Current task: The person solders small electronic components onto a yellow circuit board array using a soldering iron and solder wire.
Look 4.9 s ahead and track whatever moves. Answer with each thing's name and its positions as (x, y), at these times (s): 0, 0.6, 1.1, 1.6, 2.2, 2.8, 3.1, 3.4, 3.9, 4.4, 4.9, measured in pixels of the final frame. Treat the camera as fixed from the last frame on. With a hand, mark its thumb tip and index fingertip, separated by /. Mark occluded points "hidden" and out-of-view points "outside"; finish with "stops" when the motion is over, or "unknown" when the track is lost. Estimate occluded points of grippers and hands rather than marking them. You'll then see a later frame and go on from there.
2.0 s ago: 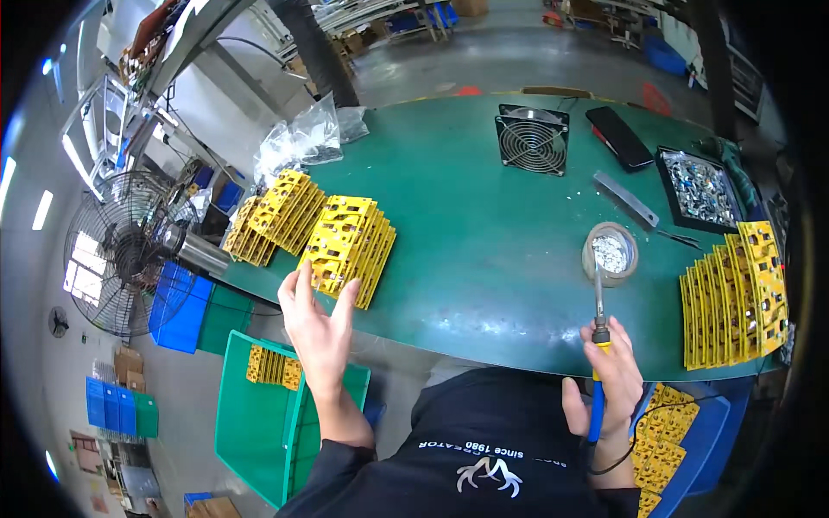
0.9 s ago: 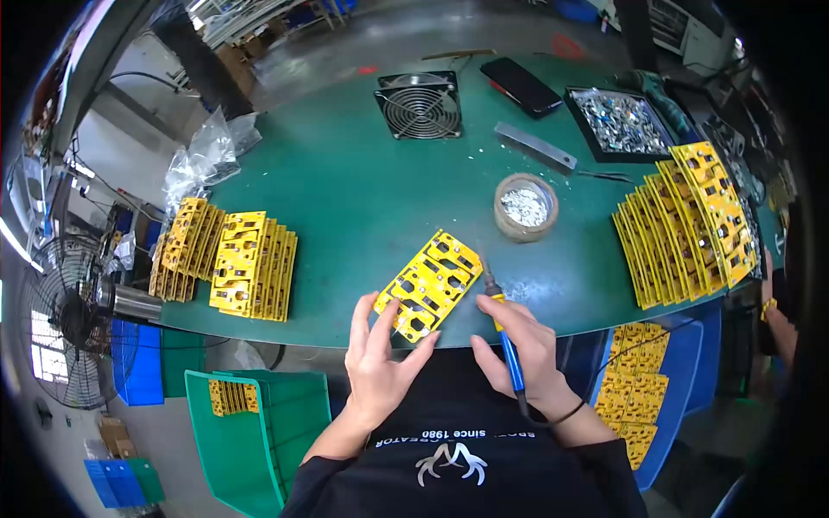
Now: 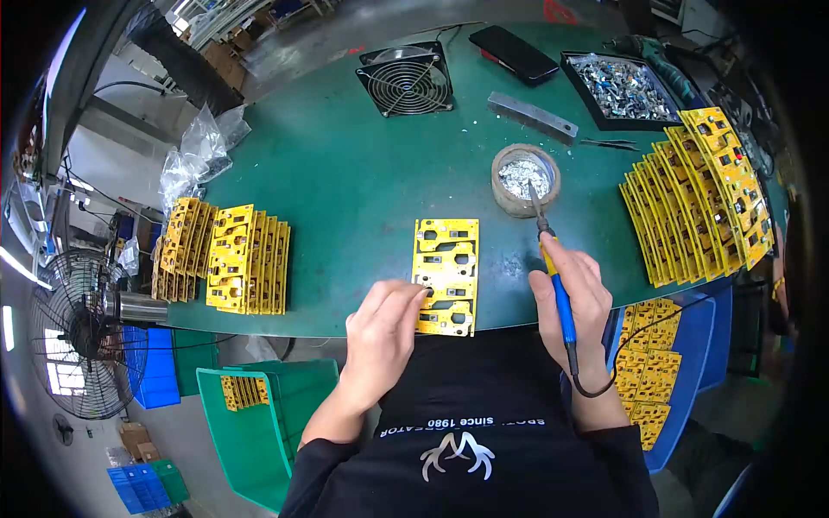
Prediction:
blue and yellow soldering iron: (552, 265) (508, 328) (503, 331) (497, 338) (557, 265) (514, 320) (510, 318) (507, 321) (506, 322) (567, 260) (549, 287)
yellow circuit board panel: (446, 276) (446, 275) (446, 276) (446, 274) (446, 274) (444, 272) (445, 273) (445, 273) (445, 273) (433, 253) (430, 248)
left hand: (419, 297)/(419, 291) (441, 292)/(442, 275) (445, 295)/(444, 275) (433, 297)/(439, 268) (433, 303)/(439, 268) (445, 288)/(443, 273) (446, 287)/(445, 276) (447, 289)/(445, 274) (447, 292)/(446, 275) (435, 267)/(433, 257) (417, 302)/(416, 288)
right hand: (531, 276)/(544, 241) (492, 326)/(495, 304) (485, 326)/(488, 307) (484, 329)/(483, 312) (544, 269)/(555, 243) (495, 318)/(497, 298) (492, 317)/(491, 300) (490, 318)/(490, 302) (490, 319)/(490, 303) (552, 260)/(565, 232) (534, 285)/(540, 262)

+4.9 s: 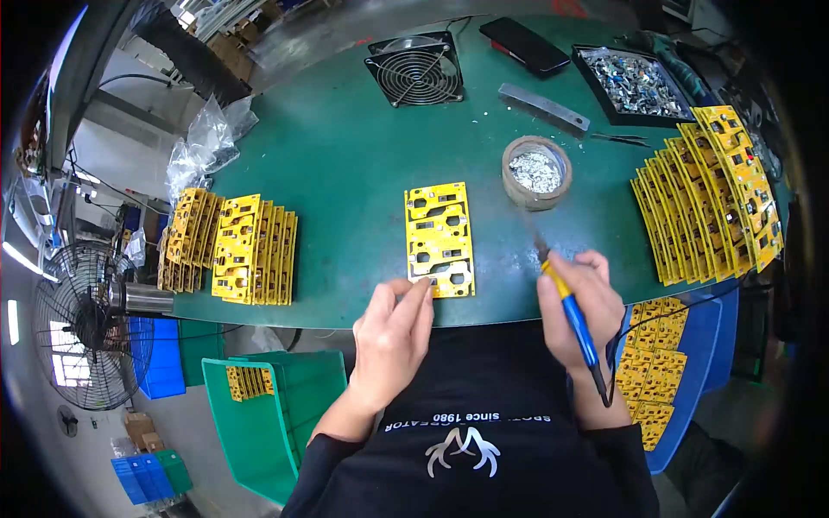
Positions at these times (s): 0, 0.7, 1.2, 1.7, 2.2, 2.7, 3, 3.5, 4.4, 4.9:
blue and yellow soldering iron: (558, 282) (528, 323) (566, 263) (515, 330) (511, 332) (505, 334) (557, 300) (562, 274) (575, 266) (528, 315)
yellow circuit board panel: (439, 240) (438, 237) (433, 232) (435, 230) (436, 230) (435, 230) (434, 230) (450, 253) (447, 270) (450, 268)
left hand: (424, 295)/(424, 280) (420, 315)/(440, 283) (435, 302)/(439, 275) (442, 300)/(441, 286) (446, 298)/(444, 288) (425, 307)/(432, 274) (422, 308)/(436, 273) (471, 307)/(478, 287) (425, 290)/(407, 283) (430, 282)/(429, 277)
right hand: (544, 280)/(550, 256) (512, 317)/(514, 299) (556, 264)/(565, 237) (499, 327)/(497, 310) (493, 327)/(492, 310) (490, 328)/(488, 314) (541, 293)/(545, 271) (548, 275)/(558, 249) (558, 266)/(571, 240) (515, 310)/(518, 289)

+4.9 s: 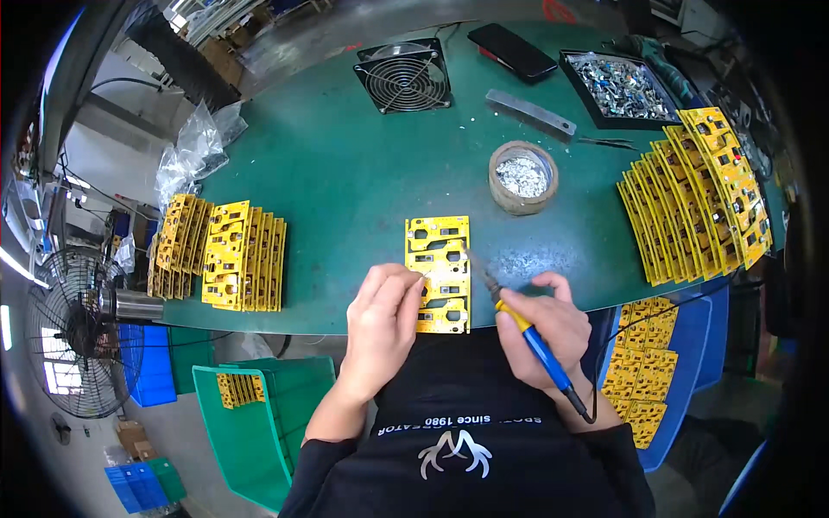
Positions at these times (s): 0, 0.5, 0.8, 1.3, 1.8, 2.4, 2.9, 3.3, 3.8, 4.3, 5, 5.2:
blue and yellow soldering iron: (517, 317) (502, 325) (499, 324) (492, 331) (557, 270) (514, 341) (504, 348) (501, 348) (498, 349) (556, 265) (532, 305) (535, 306)
yellow circuit board panel: (438, 273) (438, 274) (439, 273) (437, 274) (436, 262) (428, 243) (430, 242) (430, 242) (430, 243) (432, 245) stops
left hand: (419, 287)/(418, 282) (436, 290)/(437, 275) (437, 288)/(439, 273) (426, 297)/(434, 265) (424, 294)/(429, 253) (423, 307)/(422, 295) (433, 312)/(435, 296) (432, 313)/(435, 297) (414, 327)/(429, 286) (444, 316)/(451, 294) (453, 313)/(455, 303) (462, 319)/(458, 303)
right hand: (504, 313)/(506, 293) (485, 322)/(490, 302) (484, 321)/(486, 304) (480, 325)/(479, 307) (538, 275)/(549, 247) (501, 333)/(500, 316) (491, 342)/(489, 325) (487, 343)/(484, 328) (484, 344)/(481, 329) (541, 268)/(553, 238) (511, 304)/(518, 278) (513, 306)/(521, 280)

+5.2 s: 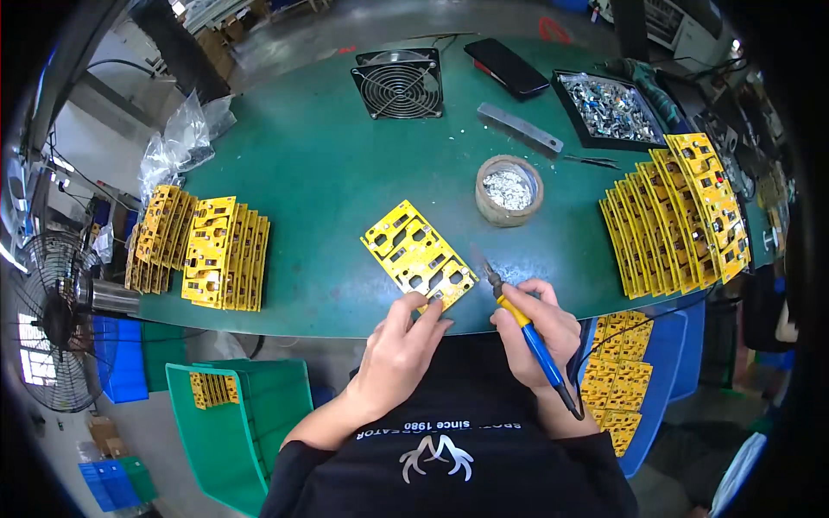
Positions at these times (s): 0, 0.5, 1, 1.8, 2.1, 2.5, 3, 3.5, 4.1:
blue and yellow soldering iron: (517, 315) (478, 287) (541, 284) (754, 264) (747, 311) (533, 264) (538, 266) (510, 296) (485, 301)
yellow circuit board panel: (418, 256) (425, 263) (485, 250) (721, 189) stops
yellow circuit board panel: (209, 250) (209, 250) (209, 250) (209, 250) (209, 250) (209, 250) (206, 254) (376, 265) (434, 278)
small thin white component strip: hidden (418, 318) (386, 300) (385, 309) (274, 284) hidden hidden hidden (401, 343)
left hand: (442, 326)/(439, 309) (411, 329)/(417, 315) (372, 315)/(377, 310) (376, 323)/(378, 317) (270, 304)/(276, 302) (230, 291)/(188, 279) (227, 282)/(190, 275) (376, 321)/(332, 281) (412, 348)/(398, 314)
right hand: (495, 314)/(503, 289) (442, 324)/(466, 264) (498, 323)/(531, 264) (719, 249)/(767, 227) (719, 303)/(767, 278) (517, 270)/(528, 235) (524, 268)/(534, 238) (483, 301)/(492, 270) (465, 303)/(469, 273)

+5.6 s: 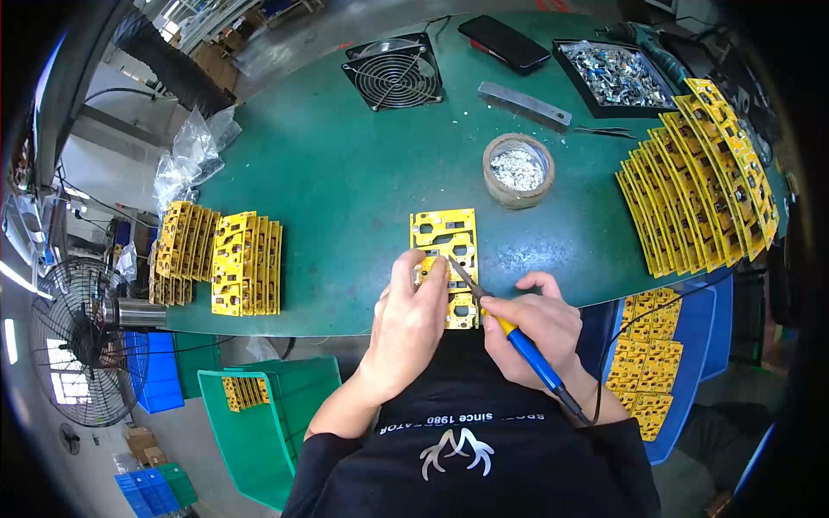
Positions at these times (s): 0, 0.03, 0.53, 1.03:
blue and yellow soldering iron: (505, 325) (504, 325) (553, 284) (529, 316)
yellow circuit board panel: (444, 267) (443, 267) (445, 266) (435, 234)
left hand: (442, 283)/(442, 264) (441, 282)/(441, 262) (438, 291)/(441, 261) (424, 264)/(420, 249)
right hand: (489, 318)/(489, 302) (489, 319)/(488, 303) (534, 277)/(540, 255) (512, 306)/(515, 287)

